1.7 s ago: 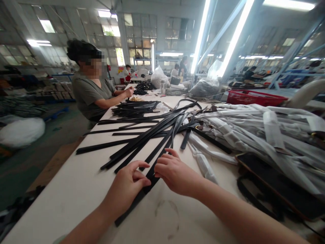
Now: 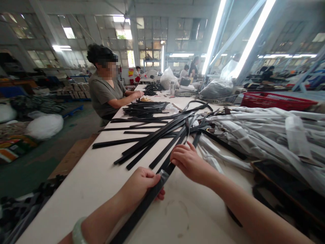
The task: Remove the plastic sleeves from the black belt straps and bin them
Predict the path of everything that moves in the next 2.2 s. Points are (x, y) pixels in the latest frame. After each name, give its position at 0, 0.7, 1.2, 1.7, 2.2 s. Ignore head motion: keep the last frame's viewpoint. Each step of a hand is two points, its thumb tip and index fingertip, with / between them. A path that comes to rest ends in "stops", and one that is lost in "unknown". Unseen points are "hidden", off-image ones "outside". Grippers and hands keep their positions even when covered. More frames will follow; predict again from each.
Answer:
black belt strap: (168, 171) (168, 165) (177, 173) (170, 171) (171, 172)
clear plastic sleeve: (140, 212) (146, 209) (161, 214) (151, 218) (147, 233)
left hand: (166, 176)/(164, 191) (166, 171)/(167, 185) (170, 185)/(170, 203) (168, 179)/(167, 193) (171, 178)/(166, 191)
right hand: (173, 163)/(174, 168) (174, 147)/(175, 156) (176, 152)/(173, 163) (171, 156)/(164, 164) (178, 156)/(173, 160)

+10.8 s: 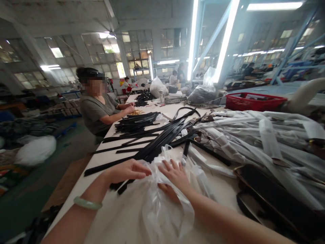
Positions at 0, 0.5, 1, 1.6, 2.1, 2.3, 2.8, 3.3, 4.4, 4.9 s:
bunch of long black straps: (155, 144) (155, 144) (155, 144) (158, 141) (161, 142) (161, 143) (164, 144) (162, 143) (164, 146) (163, 150)
heap of clear plastic sleeves: (165, 190) (162, 169) stops
left hand: (145, 175)/(151, 176) (145, 135)/(145, 132) (144, 127)/(142, 126) (160, 132)/(155, 131) (166, 150)/(158, 135) (164, 144)/(157, 137) (164, 151)/(160, 139) (162, 149)/(161, 143) (165, 152)/(165, 140) (165, 157)/(162, 144)
right hand: (159, 185)/(159, 167) (167, 176)/(160, 168) (166, 175)/(160, 168) (165, 172)/(160, 166) (164, 174)/(158, 166) (163, 176)/(158, 168) (161, 190)/(156, 178) (164, 185)/(156, 176) (165, 157)/(167, 148) (173, 142)/(175, 142)

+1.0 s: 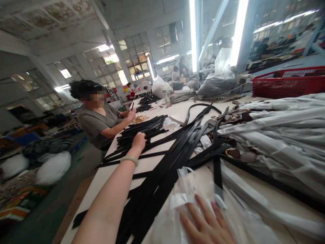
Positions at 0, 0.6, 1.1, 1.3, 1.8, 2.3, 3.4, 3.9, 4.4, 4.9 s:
bunch of long black straps: (169, 165) (170, 161) (176, 166) (175, 167) (180, 169) (177, 166) (183, 179) (181, 184) (160, 219) (160, 219)
left hand: (149, 140)/(147, 137) (171, 143)/(164, 142) (184, 175)/(169, 150) (179, 164)/(167, 153) (180, 177)/(172, 156) (178, 173)/(174, 162) (183, 185)/(180, 161) (185, 193)/(176, 168) (187, 195)/(178, 171) (188, 196)/(179, 171)
right hand: (192, 226)/(179, 213) (190, 223)/(179, 211) (189, 228)/(177, 211) (189, 237)/(176, 216) outside outside/(176, 241) (185, 194)/(185, 174) (195, 171)/(199, 168) unknown

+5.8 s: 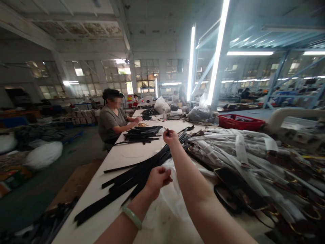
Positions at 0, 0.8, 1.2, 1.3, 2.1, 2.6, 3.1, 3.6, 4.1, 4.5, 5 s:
black belt strap: (178, 136) (171, 151) (169, 156) (169, 156) (176, 151) (173, 155) (173, 156) (172, 155) (174, 155) (172, 159) (175, 155)
clear plastic sleeve: (170, 178) (137, 177) (155, 183) (155, 182) (143, 168) (153, 190) (158, 189) (158, 178) (157, 183) (156, 185) (158, 182)
left hand: (172, 169)/(168, 175) (138, 172)/(143, 170) (151, 189)/(161, 175) (152, 188)/(161, 175) (134, 163)/(133, 162) unknown

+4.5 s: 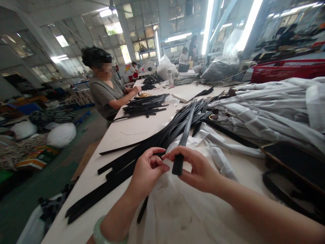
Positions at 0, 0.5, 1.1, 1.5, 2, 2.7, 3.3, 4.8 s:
black belt strap: (185, 134) (190, 128) (184, 133) (184, 135) (182, 134) (181, 137) (181, 140) (179, 143)
clear plastic sleeve: (162, 180) (166, 174) (164, 174) (166, 175) (166, 178) (168, 181) (171, 182) (166, 174)
left hand: (170, 166)/(164, 151) (167, 166)/(163, 156) (166, 165)/(160, 155) (168, 160)/(161, 146) (167, 165)/(163, 146) (168, 168)/(165, 153) (177, 170)/(171, 154) (162, 154)/(159, 143)
right hand: (176, 165)/(170, 159) (176, 152)/(172, 146) (169, 168)/(166, 162) (170, 164)/(169, 169) (172, 167)/(180, 172) (171, 168)/(173, 172) (169, 165)/(173, 173) (169, 175)/(170, 177)

